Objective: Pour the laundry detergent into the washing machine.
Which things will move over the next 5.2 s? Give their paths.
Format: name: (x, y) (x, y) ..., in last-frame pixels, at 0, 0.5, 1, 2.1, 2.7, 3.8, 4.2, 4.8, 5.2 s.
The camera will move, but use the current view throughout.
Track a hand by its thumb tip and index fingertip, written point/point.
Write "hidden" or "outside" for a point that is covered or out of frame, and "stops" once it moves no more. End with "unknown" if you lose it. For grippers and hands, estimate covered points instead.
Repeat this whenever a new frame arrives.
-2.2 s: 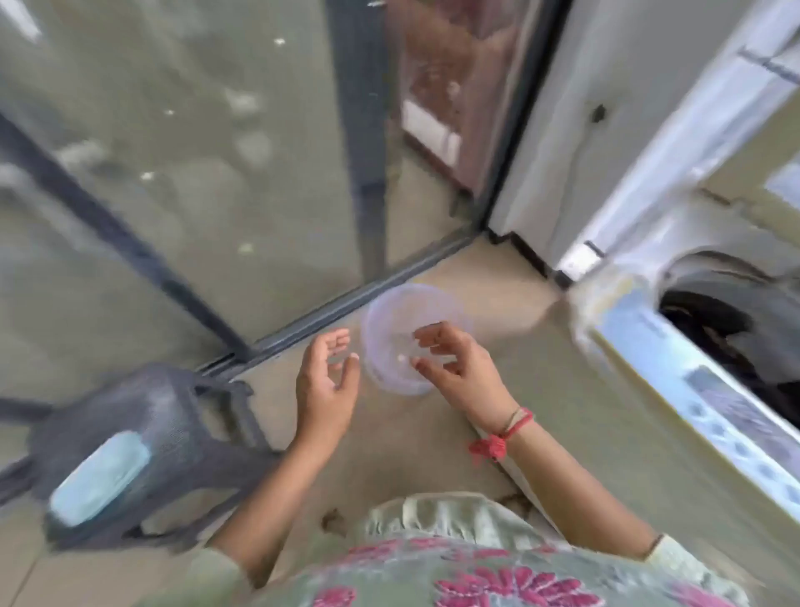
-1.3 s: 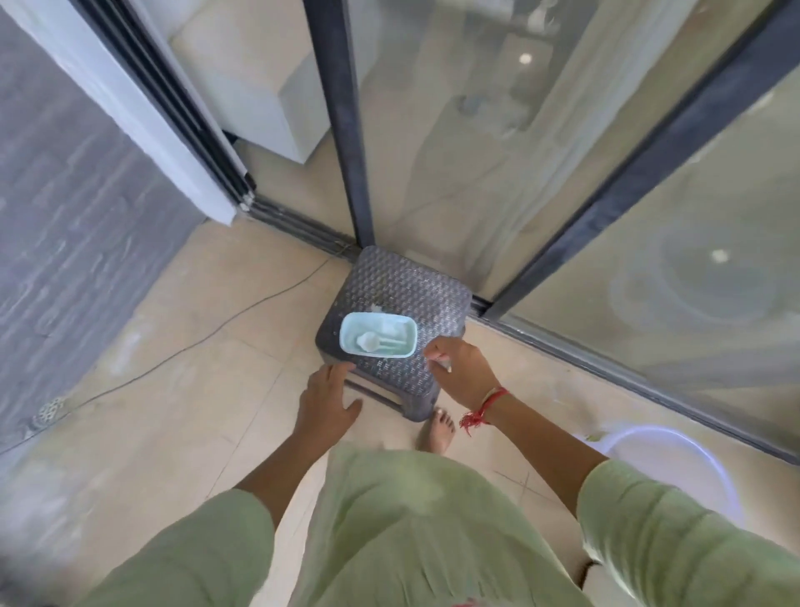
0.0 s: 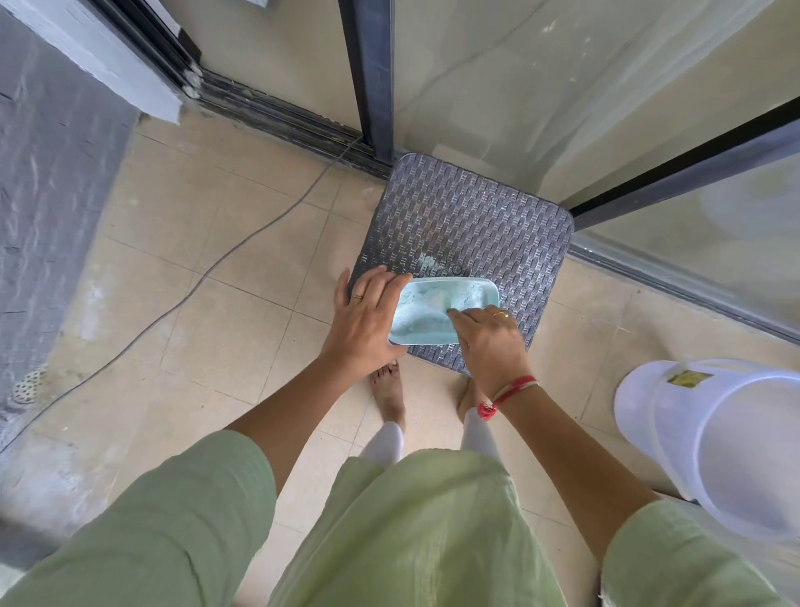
small pale green plastic scoop: (442, 304) (427, 307) (554, 343) hidden hidden outside outside outside outside
left hand: (403, 353)/(400, 278) (401, 342)/(396, 263) (450, 353)/(441, 263) outside outside outside outside outside outside
right hand: (465, 336)/(448, 320) (442, 309)/(438, 306) (567, 371)/(556, 360) unknown

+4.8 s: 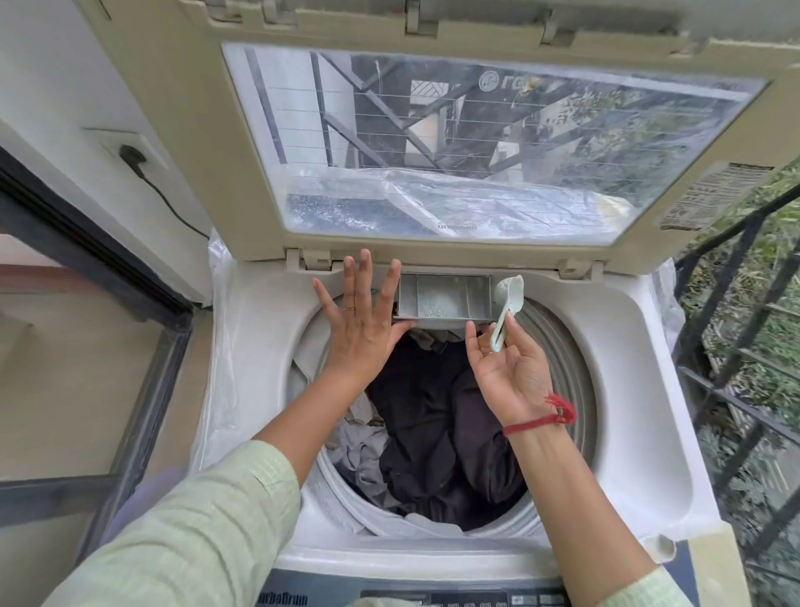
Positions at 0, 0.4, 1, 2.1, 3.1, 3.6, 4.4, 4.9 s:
small pale green plastic scoop: (506, 305) (498, 281) (487, 272) hidden outside outside hidden hidden
grey detergent dispenser drawer: (444, 302) (440, 286) stops
left hand: (413, 321)/(388, 258) (413, 293)/(380, 235) (406, 294)/(384, 233) outside outside outside outside outside
right hand: (502, 313)/(500, 309) (494, 296)/(495, 288) (479, 285)/(481, 280) outside outside outside outside outside

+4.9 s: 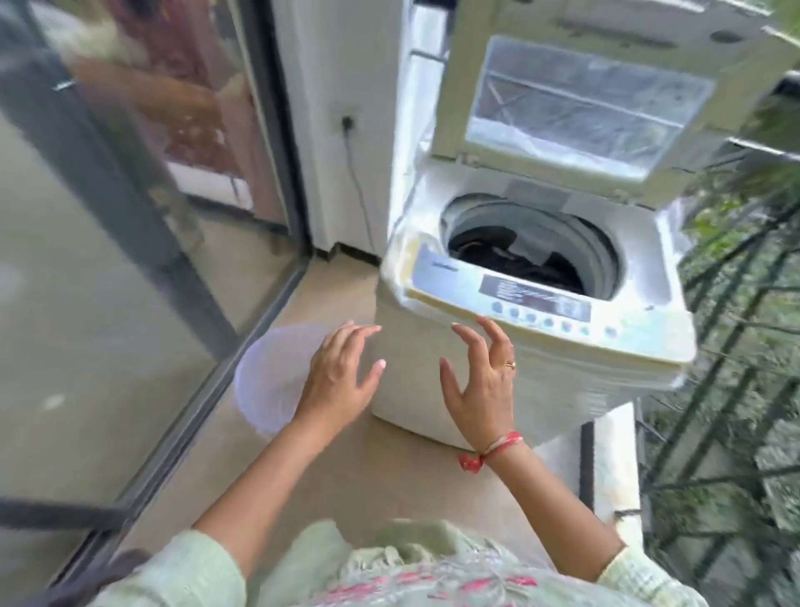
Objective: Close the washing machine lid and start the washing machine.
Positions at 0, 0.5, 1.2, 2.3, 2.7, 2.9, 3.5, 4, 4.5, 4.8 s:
folding washing machine lid with window: (585, 98) (585, 98) (585, 98) (590, 95) (560, 186) (547, 211) (542, 222) stops
left hand: (379, 360)/(371, 332) (502, 250)/(502, 226) (548, 104)/(557, 63) (591, 78)/outside (535, 244)/(520, 191) (515, 284)/(497, 243) (508, 306)/(495, 249) (492, 326)/(494, 252) stops
right hand: (447, 358)/(456, 327) (572, 267)/(586, 244) (611, 117)/(634, 93) (642, 30)/(660, 58) (569, 219)/(592, 230) (544, 263)/(569, 271) (542, 272)/(560, 279) (618, 378)/(626, 326) (619, 365)/(629, 318) (609, 361)/(625, 320)

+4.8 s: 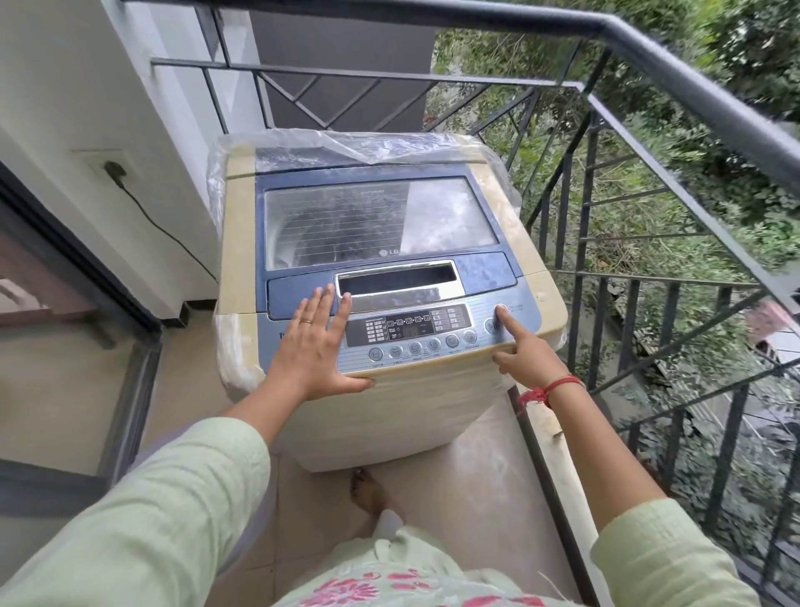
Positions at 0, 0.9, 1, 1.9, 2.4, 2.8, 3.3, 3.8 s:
right hand: (501, 354)/(498, 305) (380, 404)/(372, 343) (380, 400)/(371, 341) (426, 404)/(437, 336) (436, 392)/(448, 330) (474, 381)/(455, 327) (489, 369)/(489, 318) (492, 346)/(491, 326)

